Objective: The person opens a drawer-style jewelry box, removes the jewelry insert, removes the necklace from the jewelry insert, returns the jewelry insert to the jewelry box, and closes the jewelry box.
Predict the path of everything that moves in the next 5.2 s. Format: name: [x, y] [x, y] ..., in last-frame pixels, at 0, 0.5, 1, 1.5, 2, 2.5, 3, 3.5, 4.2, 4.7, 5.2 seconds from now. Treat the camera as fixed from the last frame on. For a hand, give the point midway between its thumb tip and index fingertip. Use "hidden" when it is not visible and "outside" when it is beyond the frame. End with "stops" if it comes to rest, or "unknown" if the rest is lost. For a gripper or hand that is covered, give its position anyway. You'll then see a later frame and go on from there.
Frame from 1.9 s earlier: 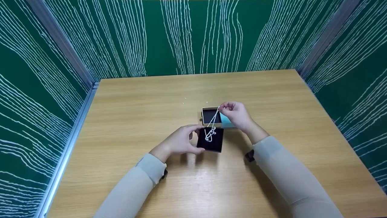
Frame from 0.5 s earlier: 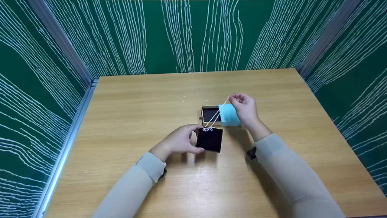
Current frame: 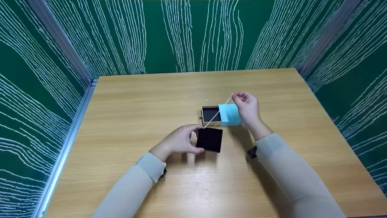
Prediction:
silver necklace: [217, 113] [218, 112] [228, 117] [228, 117] [228, 120] [227, 127] [225, 131] [225, 132] stops
black square jewelry insert: [209, 140] [209, 140] [209, 140] [208, 139] [206, 138] [205, 136] [203, 135] [202, 132] [201, 128] [202, 126] [201, 124]
left hand: [212, 138] [212, 139] [211, 139] [210, 138] [209, 137] [208, 136] [206, 135] [205, 132] [205, 129] [205, 127] [205, 125]
right hand: [240, 94] [242, 94] [243, 94] [243, 97] [245, 105] [244, 117] [238, 127] [237, 133] [236, 133] [238, 121] [245, 110]

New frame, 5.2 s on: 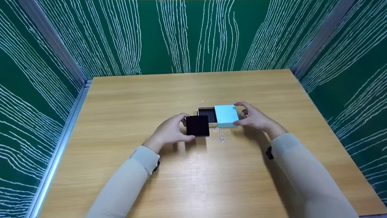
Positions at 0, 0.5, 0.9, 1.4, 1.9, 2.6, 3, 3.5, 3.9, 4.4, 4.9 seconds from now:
black square jewelry insert: [197, 126] [198, 122] [199, 116] [202, 114] [203, 114] [206, 114] stops
left hand: [201, 126] [201, 122] [202, 116] [205, 114] [207, 114] [212, 114] [214, 113] [214, 113] [212, 112] [211, 114] [210, 115]

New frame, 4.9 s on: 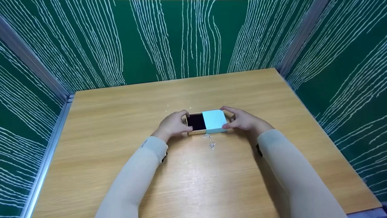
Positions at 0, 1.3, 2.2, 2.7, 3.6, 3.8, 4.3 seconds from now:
light blue drawer-style jewelry box: [206, 122] [207, 122] [213, 121] [214, 121] [213, 121] [210, 121] [201, 121]
left hand: [199, 122] [196, 124] [207, 123] [211, 123] [200, 128] [198, 134] [195, 154]
right hand: [228, 116] [228, 116] [228, 116] [228, 116] [226, 116] [223, 116] [214, 115]

